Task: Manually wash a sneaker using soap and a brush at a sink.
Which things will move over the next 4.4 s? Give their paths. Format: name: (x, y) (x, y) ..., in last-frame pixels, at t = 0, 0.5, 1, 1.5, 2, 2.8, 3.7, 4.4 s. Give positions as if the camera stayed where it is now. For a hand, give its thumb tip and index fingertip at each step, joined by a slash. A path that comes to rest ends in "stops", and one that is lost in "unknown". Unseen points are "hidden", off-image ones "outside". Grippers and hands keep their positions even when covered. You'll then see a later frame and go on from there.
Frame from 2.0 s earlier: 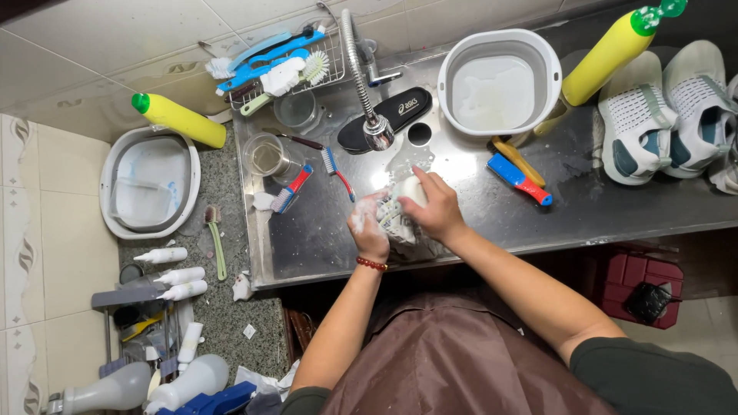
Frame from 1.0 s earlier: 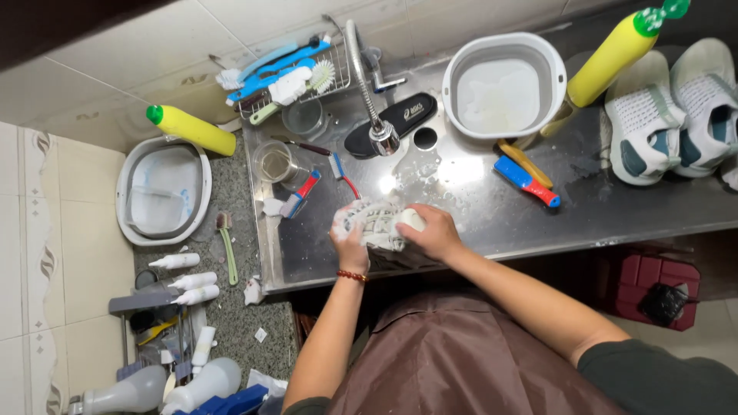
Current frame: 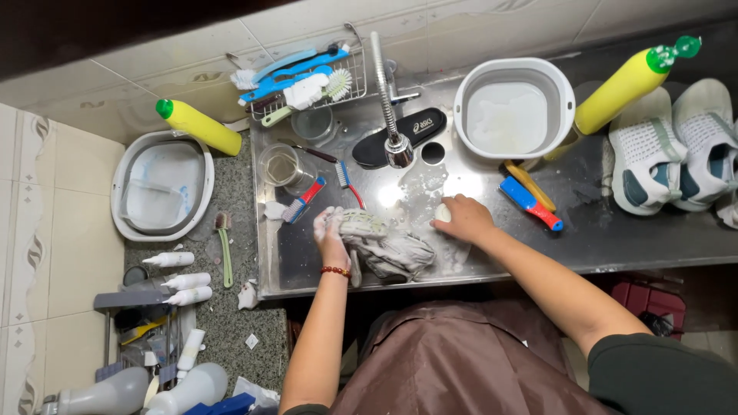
white and silver sneaker with black stripes: (383, 244) (408, 240) (418, 247) (423, 245) (412, 230) (420, 232) (444, 216) (440, 221)
white oval scrub brush: (445, 213) (483, 208) stops
flexible chrome faucet spout: (398, 151) (398, 151) (398, 151) (386, 171) (391, 173) (387, 167) (397, 165) (397, 165)
chrome faucet lever: (405, 97) (409, 99) (385, 110) (401, 104) stops
left hand: (341, 217)/(333, 208) (386, 207)/(375, 195) (405, 203)/(395, 189) (414, 200)/(396, 197) (392, 185)/(381, 165) (387, 184)/(386, 169) (388, 174)/(412, 168) (396, 176)/(420, 173)
right hand: (429, 226)/(438, 199) (407, 100)/(403, 98) (400, 126)/(396, 113) (382, 191)/(375, 163) (388, 192)/(381, 163) (394, 185)/(389, 144) (493, 228)/(481, 224) (495, 222)/(477, 225)

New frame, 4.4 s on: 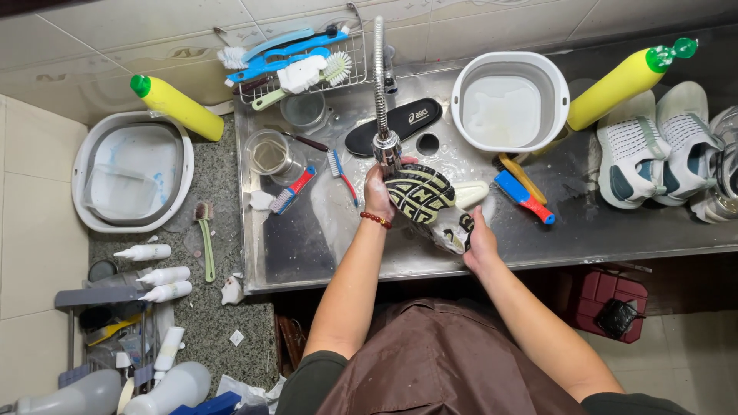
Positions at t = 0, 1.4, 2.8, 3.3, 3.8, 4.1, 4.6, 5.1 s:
white and silver sneaker with black stripes: (427, 206) (380, 194) (361, 216) (365, 216) (367, 215) (367, 213) (370, 214) (372, 217)
left hand: (383, 160)/(408, 157) (338, 173)/(324, 159) (300, 202)/(304, 203) (315, 198)/(311, 201) (325, 196)/(312, 197) (330, 197)/(313, 197) (344, 198)/(322, 200) (350, 199)/(325, 200)
right hand: (479, 207)/(461, 210) (425, 191)/(422, 189) (398, 182)/(392, 190) (395, 198)/(396, 196) (403, 195)/(397, 189) (401, 197)/(395, 189) (403, 199)/(394, 193) (405, 203)/(394, 194)

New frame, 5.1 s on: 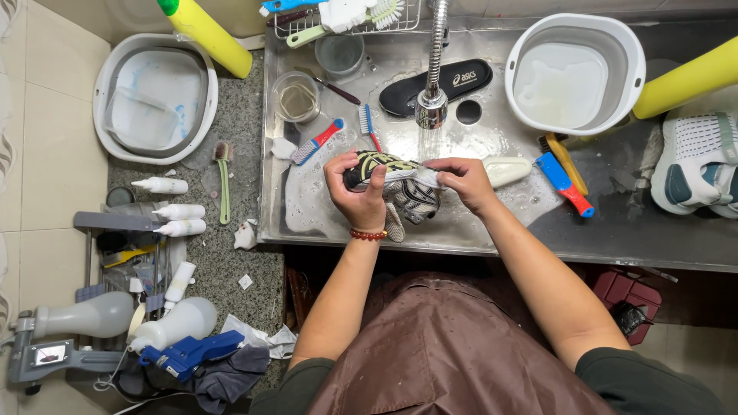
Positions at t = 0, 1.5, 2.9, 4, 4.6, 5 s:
white and silver sneaker with black stripes: (401, 187) (412, 163) (417, 189) (457, 186) (422, 202) (403, 212)
flexible chrome faucet spout: (430, 110) (430, 110) (430, 110) (430, 110) (430, 110) (410, 120)
left hand: (384, 166)/(356, 162) (407, 151)/(349, 88) (393, 157)/(374, 144) (418, 130)/(428, 124) (396, 136)/(404, 145) (359, 156)/(370, 164)
right hand: (437, 176)/(427, 166) (490, 198)/(484, 183) (472, 200)/(464, 190) (504, 201)/(496, 192) (438, 160)/(428, 163) (392, 134)/(397, 134)

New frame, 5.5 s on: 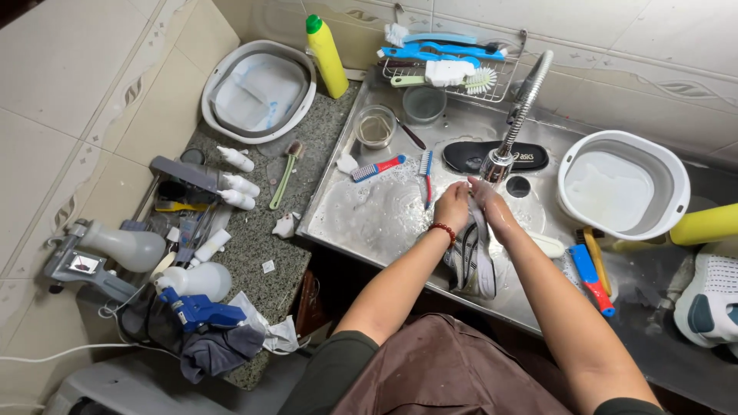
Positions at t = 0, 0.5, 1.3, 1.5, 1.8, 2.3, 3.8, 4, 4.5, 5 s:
white and silver sneaker with black stripes: (470, 248) (482, 262) (500, 248) (502, 243) (495, 252) (495, 252) (488, 241) (490, 236) (496, 234) (501, 232)
small white sponge piece: (347, 164) (347, 164) (360, 158) (405, 181) (482, 198) (484, 197) (541, 156) (551, 202) (567, 269) (544, 275)
chrome faucet lever: (541, 108) (541, 108) (541, 108) (541, 108) (541, 108) (541, 108) (549, 120) (560, 109) stops
left hand: (460, 184)/(460, 189) (489, 190)/(487, 194) (369, 166)/(366, 153) (416, 181)/(417, 167) (490, 204)/(492, 199) (448, 195)/(452, 195) (444, 229)/(440, 218) (447, 227)/(444, 216) (455, 224)/(452, 215) (457, 226)/(455, 215)
right hand: (479, 185)/(467, 181) (490, 200)/(483, 196) (500, 212)/(518, 191) (505, 212)/(515, 194) (502, 199)/(499, 192) (500, 184)/(484, 180) (532, 159)/(553, 135) (545, 200)/(546, 197) (565, 267)/(578, 263) (573, 284)/(587, 276)

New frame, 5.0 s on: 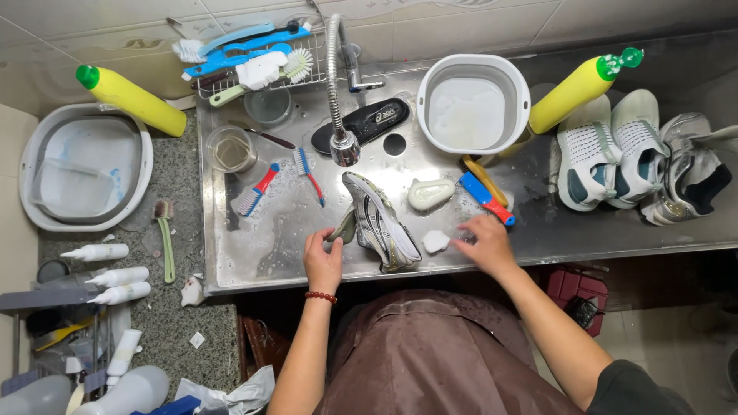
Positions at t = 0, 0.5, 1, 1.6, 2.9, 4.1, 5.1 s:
white and silver sneaker with black stripes: (379, 225) (378, 223) (379, 223) (377, 225) (359, 237) stops
small white sponge piece: (435, 241) (435, 241) (435, 241) (435, 241) (435, 241) (426, 257) (449, 255)
yellow bottle with open green flip cap: (570, 95) (569, 99) (536, 213) (501, 234) (537, 132) (536, 139) (536, 139)
left hand: (338, 240)/(332, 230) (329, 243)/(324, 237) (334, 242)/(327, 231) (339, 241)/(330, 230) (315, 239)/(306, 225) (337, 230)/(323, 214) (324, 214)/(311, 202)
right hand: (459, 239)/(467, 225) (551, 101)/(580, 90) (515, 227)/(495, 194) (482, 239)/(473, 233) (521, 132)/(553, 128) (430, 265)/(428, 247) (439, 267)/(452, 251)

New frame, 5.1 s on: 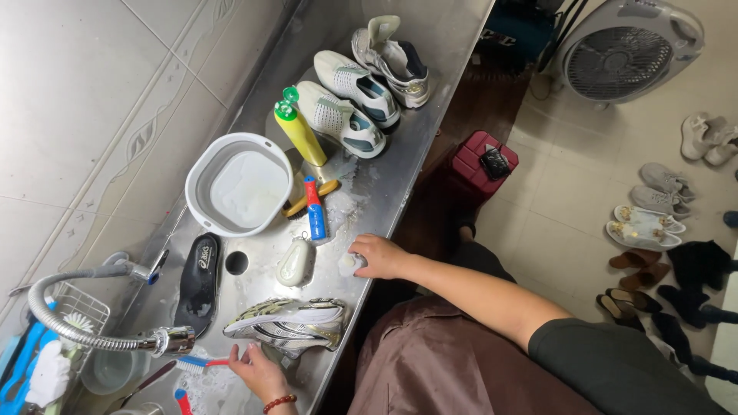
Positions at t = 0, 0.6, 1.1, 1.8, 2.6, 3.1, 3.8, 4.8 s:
white and silver sneaker with black stripes: (288, 325) (288, 325) (288, 325) (278, 315) (281, 348) (294, 345) (298, 338) (298, 334)
small white sponge piece: (349, 264) (357, 265) (326, 267) (277, 291) (243, 328) (236, 361) (243, 347) (228, 369)
left hand: (250, 345)/(235, 348) (244, 363)/(232, 361) (219, 341)/(209, 353) (246, 322)/(214, 316) (261, 357)/(234, 354) (272, 351)/(246, 351) (271, 346)/(245, 347) (275, 343)/(251, 349)
right hand: (358, 275)/(352, 255) (361, 280)/(354, 258) (339, 271)/(321, 256) (293, 270)/(284, 268) (263, 323)/(239, 307) (262, 341)/(248, 341) (264, 336)/(253, 330) (259, 348)/(241, 353)

